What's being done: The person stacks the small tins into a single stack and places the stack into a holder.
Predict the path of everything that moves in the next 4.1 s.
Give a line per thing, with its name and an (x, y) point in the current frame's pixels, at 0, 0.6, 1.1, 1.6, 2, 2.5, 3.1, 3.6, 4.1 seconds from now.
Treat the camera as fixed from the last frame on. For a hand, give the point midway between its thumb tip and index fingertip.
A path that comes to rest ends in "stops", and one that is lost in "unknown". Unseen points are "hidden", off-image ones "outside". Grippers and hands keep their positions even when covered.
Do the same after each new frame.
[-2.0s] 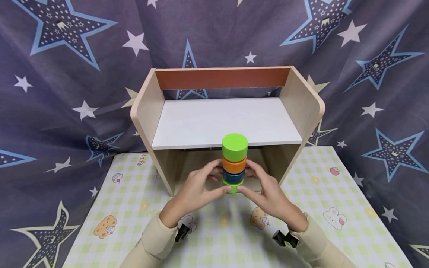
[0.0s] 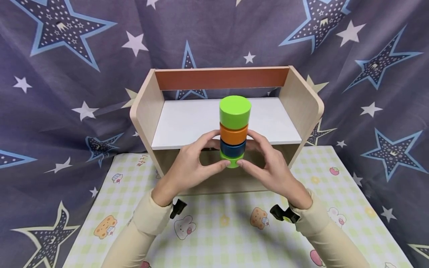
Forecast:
stack of colorful round tins: (234, 133) (231, 125) (230, 120) (229, 117) (229, 113) (228, 112) (225, 105) (225, 102) (225, 99)
left hand: (221, 147) (219, 140) (217, 135) (216, 132) (215, 130) stops
right hand: (237, 147) (234, 139) (232, 134) (231, 130) (231, 128) (232, 127) (231, 128) (229, 129) (227, 131)

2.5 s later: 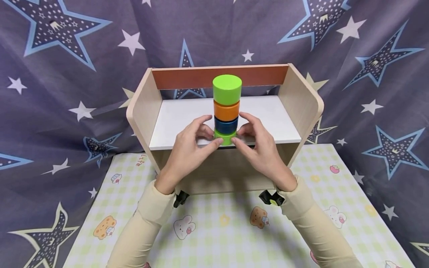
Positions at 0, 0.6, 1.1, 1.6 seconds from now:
stack of colorful round tins: (227, 111) (223, 104) (223, 101) (223, 99)

